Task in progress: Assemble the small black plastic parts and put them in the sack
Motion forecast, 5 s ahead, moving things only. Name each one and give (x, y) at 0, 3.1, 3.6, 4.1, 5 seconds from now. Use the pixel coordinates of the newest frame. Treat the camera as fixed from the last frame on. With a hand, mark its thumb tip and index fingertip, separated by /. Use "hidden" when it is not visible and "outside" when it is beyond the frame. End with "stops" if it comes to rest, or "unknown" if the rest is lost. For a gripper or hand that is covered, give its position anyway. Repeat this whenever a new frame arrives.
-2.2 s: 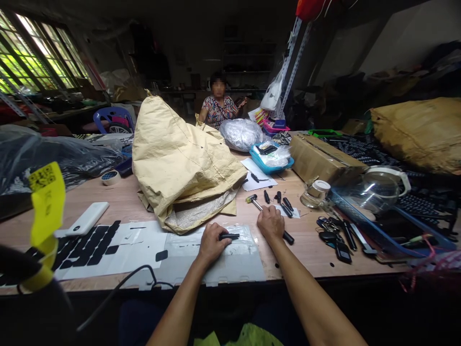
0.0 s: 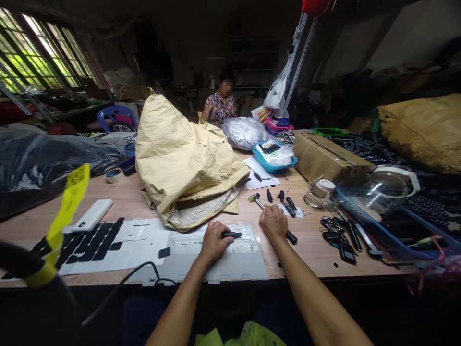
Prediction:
small mallet with black handle: (273, 219) (273, 219) (273, 219) (273, 219) (256, 262)

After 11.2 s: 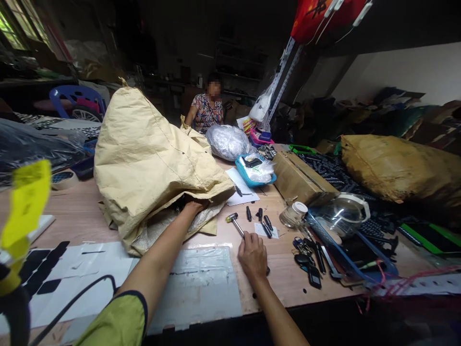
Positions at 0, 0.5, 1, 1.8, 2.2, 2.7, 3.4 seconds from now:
small mallet with black handle: (249, 243) (249, 243) (249, 243) (249, 243) (249, 243) (252, 255) (220, 287)
small black plastic part: hidden hidden hidden (196, 231) (203, 254) stops
right hand: (245, 241)/(243, 234) (246, 240)/(243, 233) (245, 239)/(243, 233) (246, 239)/(244, 233) (246, 238)/(244, 230) (250, 254)/(246, 247) (223, 287)/(213, 268)

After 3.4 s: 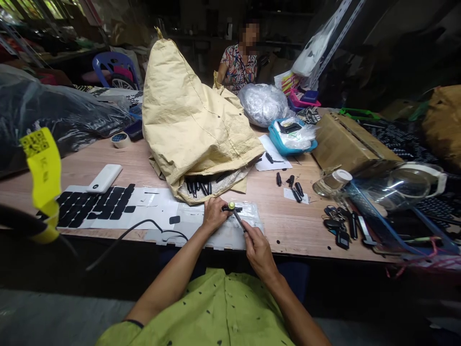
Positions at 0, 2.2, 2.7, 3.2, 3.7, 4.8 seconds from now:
small mallet with black handle: (246, 231) (274, 207) stops
right hand: (248, 233)/(240, 219) (267, 204)/(266, 196) stops

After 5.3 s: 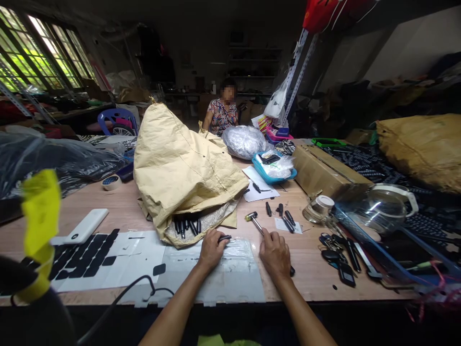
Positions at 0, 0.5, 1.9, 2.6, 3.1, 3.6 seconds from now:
small mallet with black handle: (270, 242) (270, 242) (270, 242) (272, 239) (264, 265) (246, 277)
small black plastic part: (224, 237) (227, 245) (228, 248) (229, 244) (228, 250) (227, 248)
left hand: (224, 240)/(226, 240) (228, 250)/(231, 246) (228, 252)/(230, 248) (229, 253)/(231, 248) (231, 258)/(230, 250) (230, 255)/(229, 253)
right hand: (266, 240)/(261, 229) (265, 239)/(261, 229) (265, 240)/(261, 228) (262, 236)/(263, 227) (263, 261)/(255, 250) (248, 279)/(238, 261)

